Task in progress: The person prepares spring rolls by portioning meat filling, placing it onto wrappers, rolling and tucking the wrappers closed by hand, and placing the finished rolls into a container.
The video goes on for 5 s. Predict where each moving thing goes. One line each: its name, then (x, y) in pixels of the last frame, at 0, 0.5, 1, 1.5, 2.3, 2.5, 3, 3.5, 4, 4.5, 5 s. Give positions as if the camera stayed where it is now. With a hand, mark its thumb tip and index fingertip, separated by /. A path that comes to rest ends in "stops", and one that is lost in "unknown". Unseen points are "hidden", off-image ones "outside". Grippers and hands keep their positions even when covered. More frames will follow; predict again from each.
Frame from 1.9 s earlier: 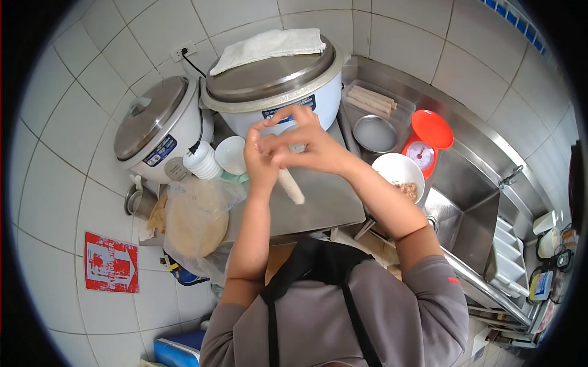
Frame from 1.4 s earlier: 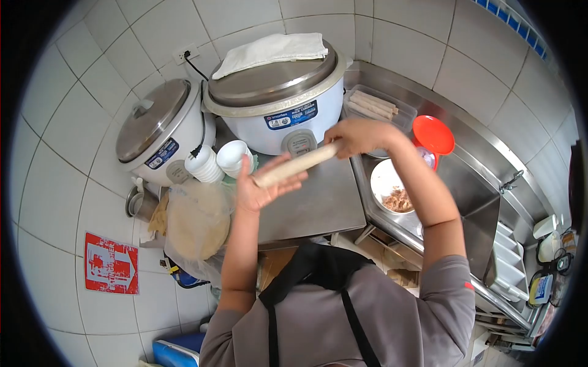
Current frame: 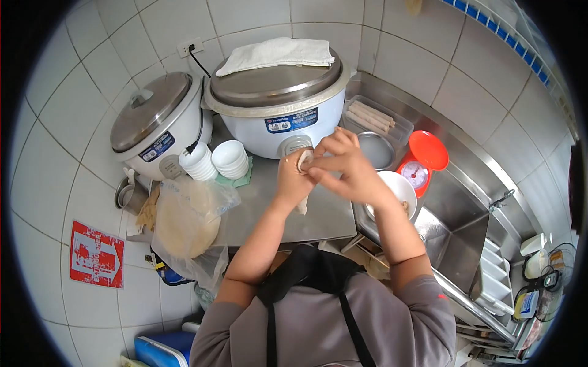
rolled spring roll: (303, 182) (302, 202) (294, 199) (279, 183) (277, 192) (275, 191) (288, 197) (297, 199) (307, 204) (304, 200) (296, 200)
left hand: (323, 167)/(317, 166) (329, 196)/(330, 188) (319, 179)/(312, 179) (286, 150)/(280, 156) (283, 159)/(273, 161) (284, 154)/(275, 154) (247, 180)/(257, 172) (290, 202)/(278, 186) (288, 212)/(288, 205) (285, 205)/(283, 197) (323, 198)/(321, 183)
right hand: (315, 176)/(309, 165) (319, 189)/(308, 190) (301, 171)/(298, 171) (280, 178)/(281, 166) (274, 183)/(271, 173) (275, 181)/(270, 167) (312, 206)/(310, 195) (308, 199)/(312, 185) (368, 157)/(379, 158) (328, 204)/(330, 192) (330, 196)/(330, 186)

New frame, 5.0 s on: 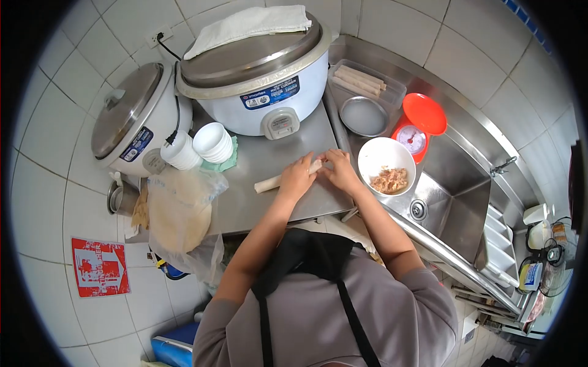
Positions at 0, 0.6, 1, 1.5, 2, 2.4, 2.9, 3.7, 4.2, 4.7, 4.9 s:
rolled spring roll: (286, 178) (291, 167) (292, 140) (356, 77) (359, 77) (353, 80) stops
round spring roll wrapper: hidden hidden hidden hidden hidden hidden hidden (194, 206) (186, 214) (196, 195) (269, 176)
left hand: (314, 172)/(310, 156) (275, 117)/(275, 122) (228, 118)/(252, 98) (233, 171)/(243, 164) (230, 197)/(234, 195) (196, 215)/(195, 211) (204, 220)/(198, 216) (197, 213)/(194, 213) (178, 217)/(177, 214) (186, 159)/(187, 162) (221, 133)/(218, 125)
right hand: (322, 170)/(320, 159) (294, 160)/(285, 164) (299, 155)/(300, 148) (359, 85)/(364, 78) (355, 82)/(351, 80) (355, 74)/(351, 70) (209, 209)/(205, 208) (189, 191)/(183, 184) (198, 203)/(180, 190) (231, 189)/(230, 172) (294, 161)/(297, 160)

